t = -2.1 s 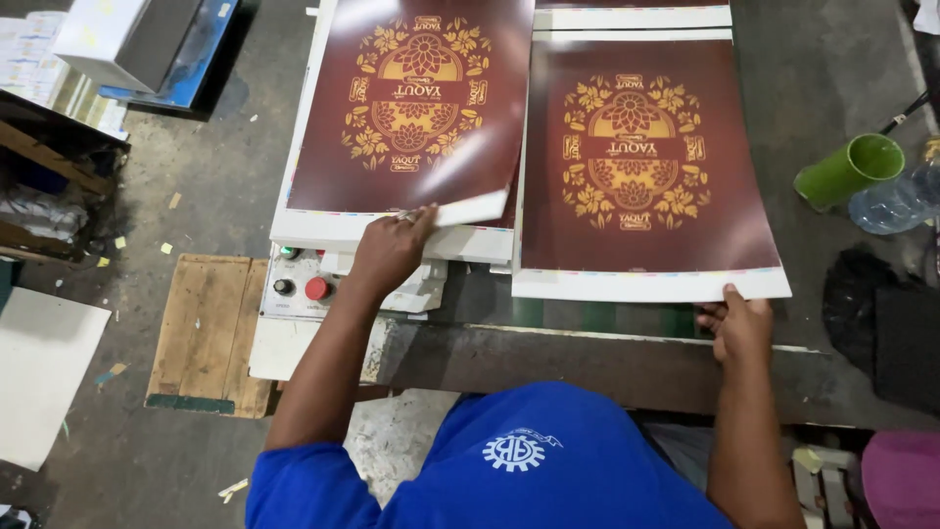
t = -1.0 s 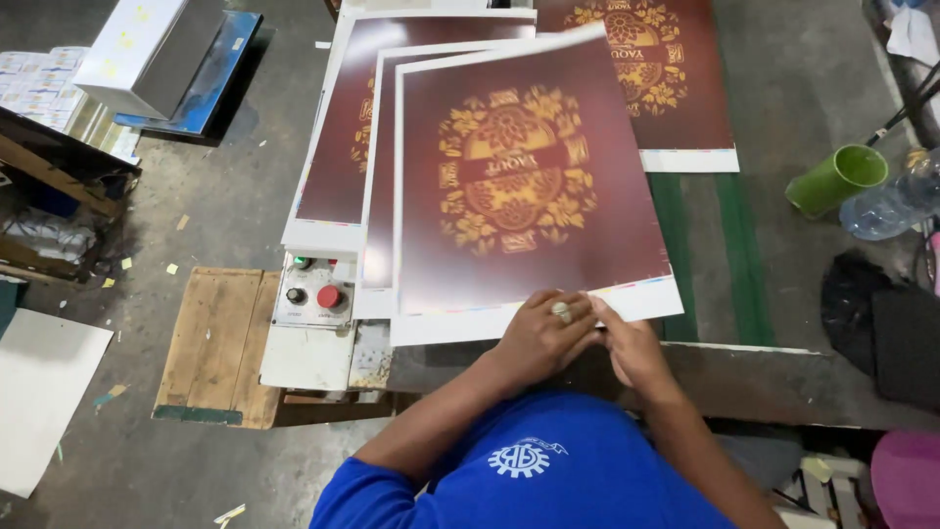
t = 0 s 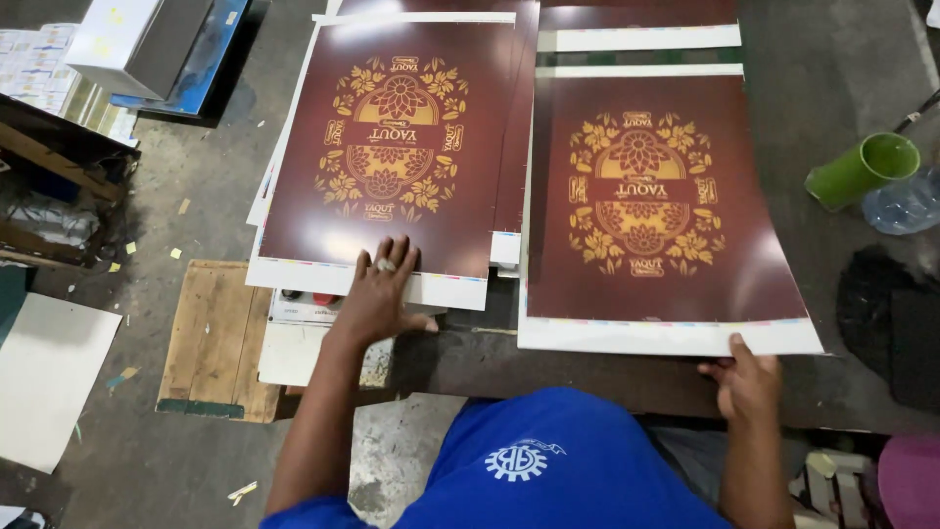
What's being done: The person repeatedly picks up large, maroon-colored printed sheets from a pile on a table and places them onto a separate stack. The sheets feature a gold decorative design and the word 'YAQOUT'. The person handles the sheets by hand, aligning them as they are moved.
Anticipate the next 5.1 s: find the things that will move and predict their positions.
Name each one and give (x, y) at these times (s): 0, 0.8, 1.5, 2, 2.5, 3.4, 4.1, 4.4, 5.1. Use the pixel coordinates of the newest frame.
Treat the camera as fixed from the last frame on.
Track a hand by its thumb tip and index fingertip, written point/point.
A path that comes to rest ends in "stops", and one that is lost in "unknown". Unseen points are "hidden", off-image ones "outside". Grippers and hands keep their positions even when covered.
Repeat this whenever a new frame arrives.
maroon sheet with gold design: (642, 191) (620, 56) (620, 56) (620, 56) (620, 56) hidden hidden hidden hidden
maroon sheet with gold design: (392, 135) (464, 166) (650, 205) (651, 211) (648, 33) (648, 33) (648, 33) (648, 33) hidden
maroon sheet with gold design: hidden (380, 49) (401, 94) (409, 110) (390, 101) (584, 191) (670, 225) (668, 205) (718, 103)
maroon sheet with gold design: hidden hidden hidden hidden (470, 144) (470, 144) (414, 108) (412, 106) (442, 133)
left hand: (431, 324)/(411, 247) (547, 316)/(548, 292) (423, 249)/(424, 221) (449, 264)/(438, 261) (401, 230)/(401, 216) (475, 258)/(459, 221) (440, 250)/(428, 243) (427, 253)/(431, 239) (498, 280)/(501, 258)
right hand: (736, 336)/(739, 325) (609, 323)/(604, 295) (764, 372)/(770, 359) (744, 375)/(752, 364) (723, 315)/(725, 306) (721, 345)/(724, 331) (773, 388)/(778, 376) (759, 362)/(759, 352) (641, 317)/(637, 299)

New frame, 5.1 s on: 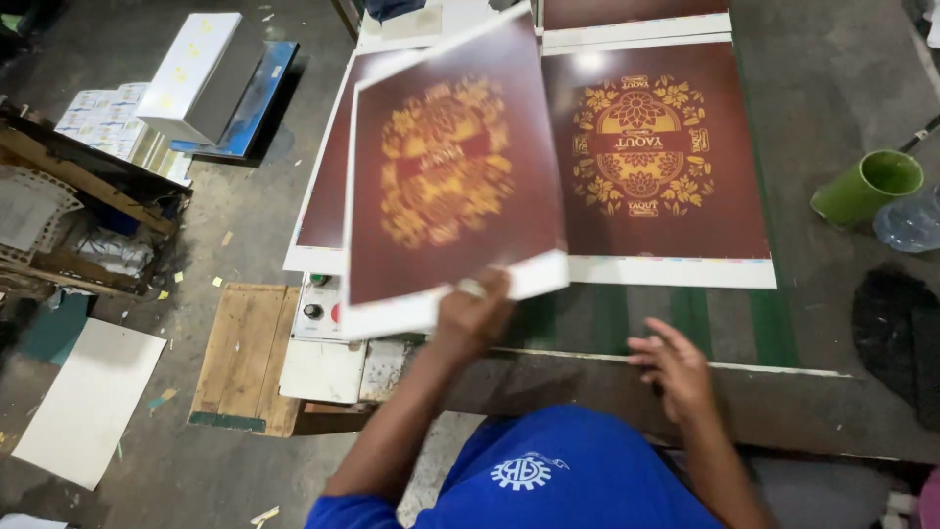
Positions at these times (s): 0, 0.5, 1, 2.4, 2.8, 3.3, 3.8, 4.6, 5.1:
maroon sheet with gold design: (444, 162) (551, 209) (654, 238) (642, 78) (642, 78) (642, 78) (642, 78) hidden hidden
maroon sheet with gold design: (332, 169) (332, 169) (417, 133) (489, 203) (599, 217) (666, 243) (655, 234) (646, 144) (646, 144)
maroon sheet with gold design: hidden hidden hidden (427, 120) (427, 120) (443, 120) (463, 147) (502, 217) (626, 221)
left hand: (505, 298)/(506, 276) (517, 303)/(517, 283) (434, 255)/(439, 242) (595, 355)/(589, 334) (490, 273)/(479, 236) (450, 228)/(451, 222) (454, 270)/(455, 264) (607, 364)/(601, 337) (495, 283)/(486, 238)
right hand: (654, 340)/(650, 322) (695, 341)/(692, 327) (794, 410)/(795, 403) (612, 347)/(604, 352) (738, 382)/(737, 369) (796, 421)/(793, 411) (774, 405)/(773, 392) (617, 360)/(603, 352) (752, 383)/(752, 369)

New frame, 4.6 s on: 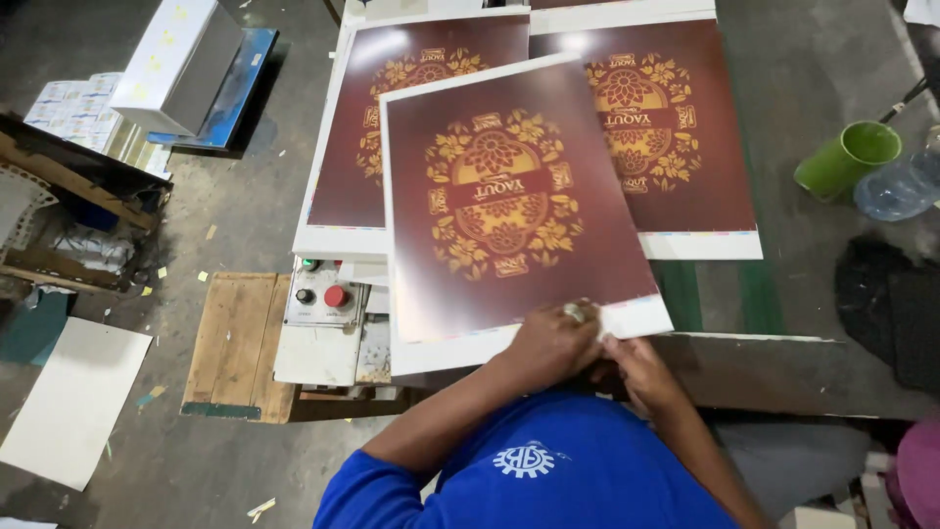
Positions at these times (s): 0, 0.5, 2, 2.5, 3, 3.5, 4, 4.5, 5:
maroon sheet with gold design: (499, 191) (618, 198) (633, 151) (633, 151) (633, 151) hidden hidden hidden hidden
maroon sheet with gold design: (404, 81) (404, 81) (421, 110) (479, 180) (580, 182) (652, 205) (629, 192) (610, 113) outside
maroon sheet with gold design: hidden hidden (407, 97) (407, 97) (407, 97) (413, 109) (405, 110) (394, 110) (426, 131)
left hand: (603, 341)/(595, 315) (488, 268)/(477, 223) (417, 228)/(417, 217) (601, 339)/(579, 325) (495, 274)/(483, 245) (445, 236)/(448, 222) (448, 256)/(445, 243) (401, 239)/(403, 228) (561, 305)/(559, 281)
right hand: (610, 339)/(596, 332) (741, 354)/(740, 341) (717, 319)/(729, 308) (614, 332)/(594, 330) (720, 338)/(719, 329) (794, 378)/(795, 369) (765, 352)/(763, 342) (734, 253)/(726, 253) (590, 311)/(577, 307)

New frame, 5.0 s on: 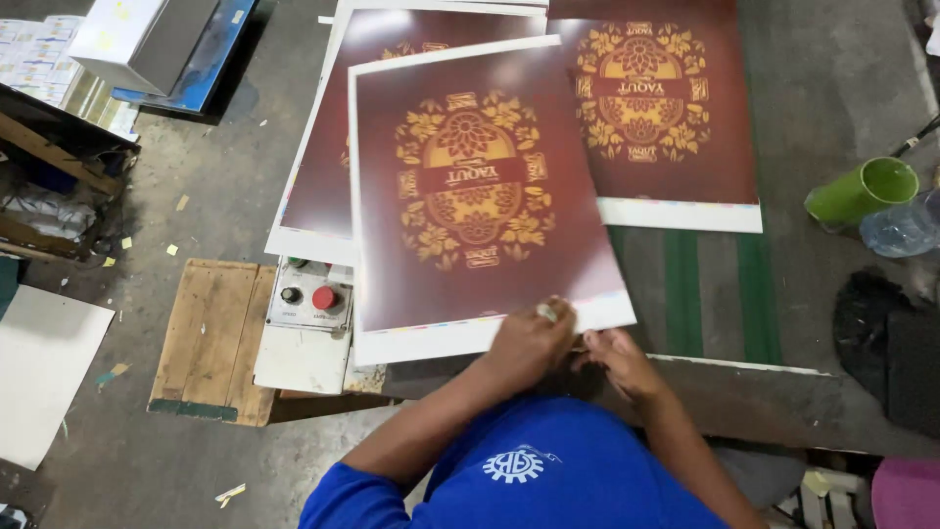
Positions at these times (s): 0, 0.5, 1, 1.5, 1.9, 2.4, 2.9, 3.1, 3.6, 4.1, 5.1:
maroon sheet with gold design: (473, 176) (597, 189) (666, 222) (652, 204) (640, 42) (640, 42) (640, 42) (640, 42) (640, 42) hidden hidden
maroon sheet with gold design: (335, 125) (335, 125) (432, 126) (432, 133) (424, 147) (500, 186) (624, 210) (651, 217) (665, 231) (644, 152) (650, 61)
maroon sheet with gold design: hidden hidden hidden (399, 132) (399, 132) (399, 132) (399, 132) (399, 132) (427, 125) (423, 130) (609, 218)
left hand: (568, 334)/(569, 309) (480, 301)/(466, 257) (438, 240)/(436, 235) (428, 253)/(427, 246) (432, 274)/(435, 265) (575, 356)/(571, 334) (505, 299)/(484, 226) (496, 300)/(486, 233) (474, 243)/(474, 229) (459, 264)/(466, 252) (498, 269)/(487, 234)
right hand: (591, 334)/(577, 328) (715, 353)/(715, 342) (775, 397)/(776, 386) (754, 361)/(756, 348) (738, 279)/(738, 271) (625, 333)/(620, 320) (762, 383)/(768, 366) (781, 396)/(792, 375) (799, 397)/(805, 383) (752, 275)/(756, 267) (732, 376)/(739, 361)

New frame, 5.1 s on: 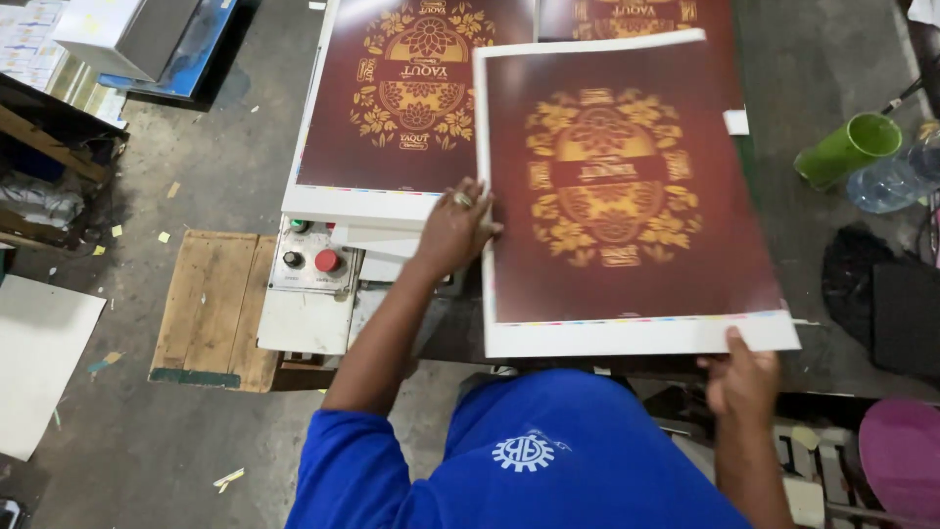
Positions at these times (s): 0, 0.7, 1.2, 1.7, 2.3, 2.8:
maroon sheet with gold design: (609, 172) (651, 184) (652, 133) outside stops
maroon sheet with gold design: (421, 73) (449, 74) (458, 91) (566, 172) (653, 158) (648, 206)
left hand: (500, 229)/(489, 194) (475, 189)/(469, 188) (465, 223)/(471, 212) (655, 329)/(651, 308) (506, 235)/(506, 204) (470, 225)/(462, 194)
right hand: (727, 330)/(733, 316) (741, 330)/(747, 319) (734, 266)/(723, 261) (629, 305)/(609, 304) (740, 310)/(740, 300) (746, 347)/(752, 332)

